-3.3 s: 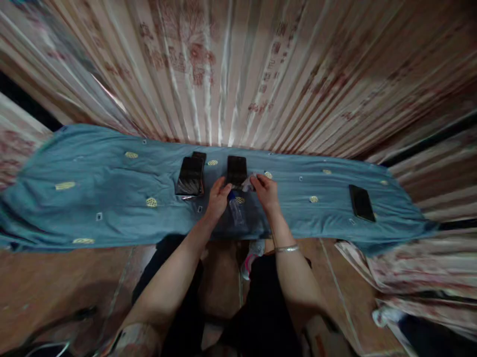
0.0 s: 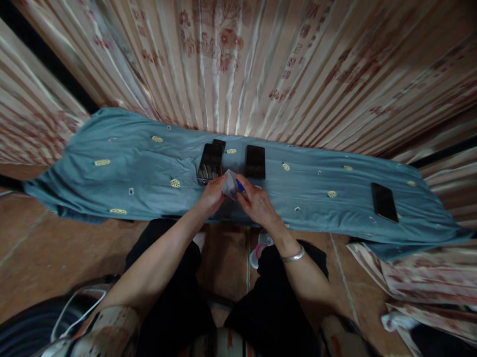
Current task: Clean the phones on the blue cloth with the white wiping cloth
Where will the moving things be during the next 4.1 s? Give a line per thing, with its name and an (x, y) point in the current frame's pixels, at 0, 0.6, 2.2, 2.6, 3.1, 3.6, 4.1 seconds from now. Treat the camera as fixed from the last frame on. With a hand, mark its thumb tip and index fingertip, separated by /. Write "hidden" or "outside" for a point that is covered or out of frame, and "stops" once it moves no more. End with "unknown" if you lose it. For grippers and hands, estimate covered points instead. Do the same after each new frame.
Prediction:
white wiping cloth: (229, 183) (229, 184) (227, 193) (228, 178) (229, 166) (228, 164) (227, 162)
left hand: (231, 175)/(231, 181) (231, 174)/(232, 181) (221, 181)/(224, 186) (203, 169)/(197, 160) (204, 167)/(202, 163) (204, 167)/(201, 160) (206, 161)/(205, 158)

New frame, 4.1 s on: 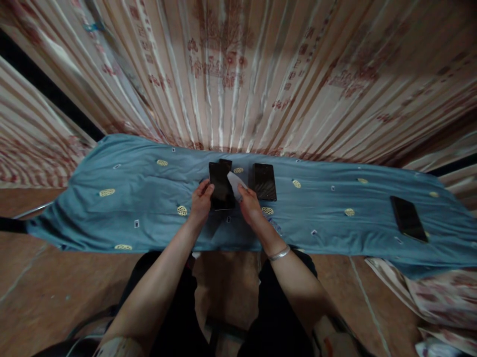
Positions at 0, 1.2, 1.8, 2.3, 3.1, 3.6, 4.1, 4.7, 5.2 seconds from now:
white wiping cloth: (236, 183) (241, 183) (244, 183) (245, 183) (246, 184) (250, 184) (251, 184) (243, 187) (223, 200)
large black smartphone: (219, 181) (236, 211) (238, 212) (238, 213) (235, 207) (235, 204) (235, 203) (235, 213) (220, 217)
left hand: (214, 184)/(213, 181) (226, 192)/(249, 194) (229, 193)/(251, 194) (228, 194)/(248, 192) (224, 191)/(246, 192) (222, 191)/(244, 188) (223, 192)/(245, 189) (225, 198)/(242, 193) (206, 207)/(223, 200)
right hand: (237, 183)/(230, 184) (243, 195)/(232, 178) (246, 199)/(238, 177) (241, 197)/(239, 175) (242, 197)/(239, 178) (245, 197)/(242, 178) (247, 197)/(245, 179) (238, 201)/(235, 184) (220, 220)/(214, 201)

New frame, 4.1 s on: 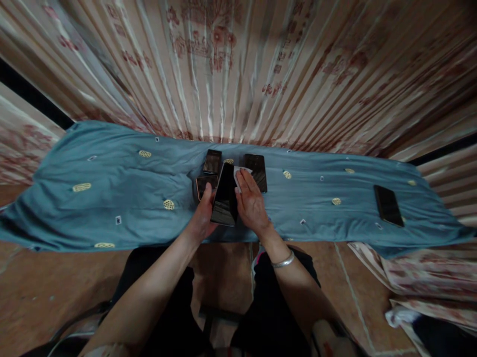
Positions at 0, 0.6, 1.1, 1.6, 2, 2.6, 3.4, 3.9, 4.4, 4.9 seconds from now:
white wiping cloth: (240, 176) (232, 180) (211, 193) (213, 193) (218, 191) (217, 193) (227, 192) (231, 189) (224, 195) (222, 197)
large black smartphone: (224, 195) (223, 205) (208, 210) (213, 205) (217, 208) (216, 204) (220, 204) (220, 202) (214, 199) (213, 198)
left hand: (212, 185)/(235, 181) (214, 191)/(231, 185) (193, 201)/(212, 193) (195, 199)/(216, 192) (199, 201)/(218, 193) (199, 198)/(217, 192) (202, 197)/(218, 189) (201, 197)/(219, 190) (192, 196)/(213, 188) (190, 194)/(212, 186)
right hand: (237, 189)/(234, 171) (227, 194)/(224, 176) (209, 214)/(201, 194) (211, 214)/(204, 194) (215, 213)/(208, 193) (215, 216)/(208, 195) (223, 211)/(218, 192) (226, 206)/(222, 187) (221, 214)/(215, 195) (220, 217)/(214, 198)

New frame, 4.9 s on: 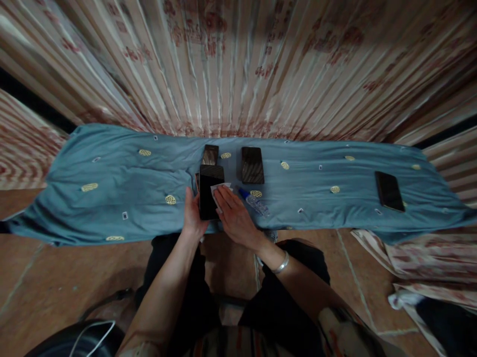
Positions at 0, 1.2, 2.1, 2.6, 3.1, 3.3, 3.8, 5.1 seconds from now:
white wiping cloth: (220, 190) (215, 196) (210, 200) (209, 201) (209, 202) (207, 205) (207, 206) (216, 198)
left hand: (189, 189)/(210, 180) (192, 190)/(213, 182) (194, 190)/(214, 183) (193, 189)/(212, 181) (188, 189)/(212, 181) (182, 189)/(210, 182) (177, 188)/(205, 178) (183, 186)/(207, 186)
right hand: (219, 209)/(212, 191) (214, 216)/(208, 199) (210, 220)/(203, 202) (209, 224)/(200, 205) (208, 226)/(199, 208) (204, 230)/(197, 212) (207, 228)/(199, 211) (214, 217)/(208, 200)

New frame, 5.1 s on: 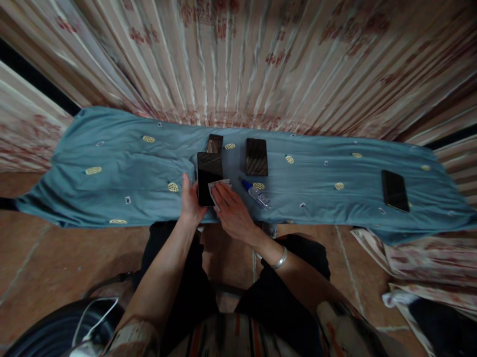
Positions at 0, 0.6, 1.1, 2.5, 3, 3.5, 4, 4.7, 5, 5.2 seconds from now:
white wiping cloth: (218, 187) (216, 193) (213, 195) (217, 192) (220, 189) (222, 186) (224, 184) (230, 179) stops
large black smartphone: (209, 178) (205, 177) (203, 178) (205, 177) (211, 179) (214, 181) (215, 182) (219, 186) stops
left hand: (186, 173)/(210, 174) (178, 170)/(206, 169) (178, 172)/(205, 165) (179, 170)/(209, 170) (187, 172)/(214, 172) (192, 175)/(215, 170) (194, 176)/(217, 170) (201, 176)/(222, 174) stops
right hand: (216, 206)/(210, 189) (214, 213)/(208, 195) (211, 217)/(204, 198) (217, 212)/(209, 194) (219, 207)/(213, 189) (221, 202)/(216, 186) (222, 201)/(217, 185) (227, 194)/(223, 178) stops

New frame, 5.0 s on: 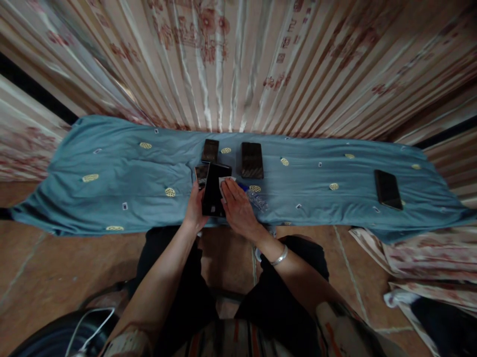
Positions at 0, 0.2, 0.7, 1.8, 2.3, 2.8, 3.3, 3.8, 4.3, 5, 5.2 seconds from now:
white wiping cloth: (226, 182) (227, 182) (231, 177) (233, 174) (233, 173) (230, 174) (225, 178) (226, 178) (225, 177) (226, 178) (223, 181)
large black smartphone: (215, 189) (216, 190) (219, 193) (222, 197) (224, 200) (227, 201) (223, 197) stops
left hand: (197, 182)/(217, 176) (198, 182)/(218, 177) (204, 184)/(220, 180) (211, 183)/(227, 183) (216, 184)/(231, 183) (219, 186)/(230, 183) (213, 184)/(225, 182) (214, 183)/(228, 182) (213, 184)/(223, 181) (210, 183)/(228, 183) (205, 185)/(225, 183)
right hand: (223, 198)/(220, 183) (224, 197)/(220, 181) (228, 192)/(224, 176) (225, 190)/(224, 175) (227, 187)/(226, 173) (227, 186)/(225, 171) (220, 194)/(216, 178) (221, 195)/(216, 179) (219, 195)/(213, 182) (218, 194)/(213, 182) (213, 200)/(208, 188)

